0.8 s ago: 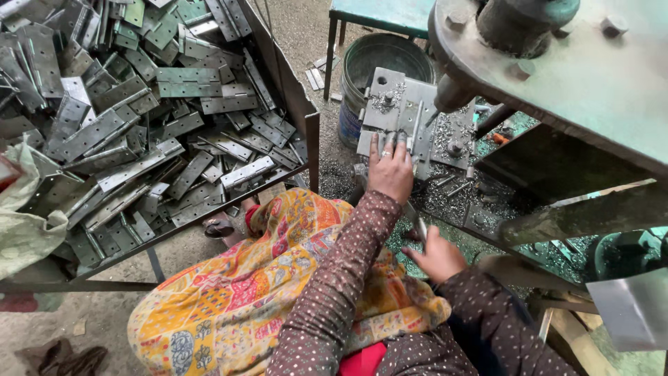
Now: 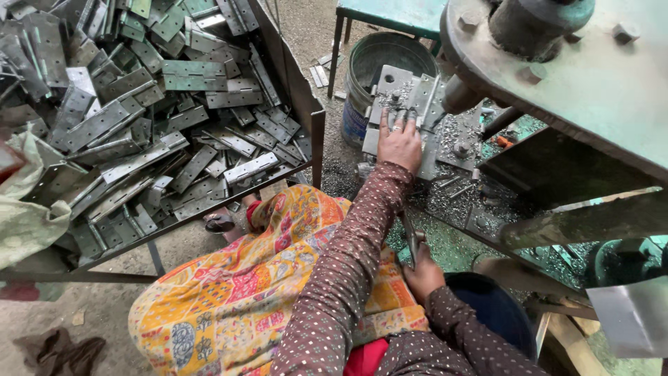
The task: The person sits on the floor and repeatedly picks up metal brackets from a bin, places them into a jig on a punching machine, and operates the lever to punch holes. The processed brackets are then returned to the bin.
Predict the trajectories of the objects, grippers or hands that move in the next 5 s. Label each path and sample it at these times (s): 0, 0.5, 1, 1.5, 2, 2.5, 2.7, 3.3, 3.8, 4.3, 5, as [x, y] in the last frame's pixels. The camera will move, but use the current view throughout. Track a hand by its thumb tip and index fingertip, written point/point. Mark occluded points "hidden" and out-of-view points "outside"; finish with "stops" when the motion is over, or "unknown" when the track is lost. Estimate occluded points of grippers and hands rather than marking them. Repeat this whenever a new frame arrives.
steel hinge bracket: [250, 168] [250, 168] [255, 165] [251, 166] [251, 165] [249, 166] [246, 164] [369, 133] [404, 149] [404, 146] [409, 122]
metal machine lever: [410, 235] [420, 214] [411, 211] [409, 209] [405, 207] [401, 202] [402, 200] [410, 215] [406, 211] [399, 230] [406, 216]
left hand: [416, 138]/[411, 140] [314, 174]/[306, 162] [243, 168]/[244, 160] [237, 173]/[238, 162] [238, 177]/[239, 164] [235, 175]/[236, 163] [237, 170]/[236, 166] [373, 170]/[362, 148] [397, 180]/[392, 160] [392, 166]/[390, 160] [399, 149]/[398, 142]
right hand: [405, 258]/[424, 245] [434, 236]/[440, 220] [431, 227]/[432, 223] [427, 225]/[427, 221] [424, 223]/[423, 219] [419, 222]/[420, 216] [419, 220]/[419, 213] [410, 230]/[414, 220] [397, 233]/[418, 223] [391, 252]/[412, 235] [394, 242]/[418, 230]

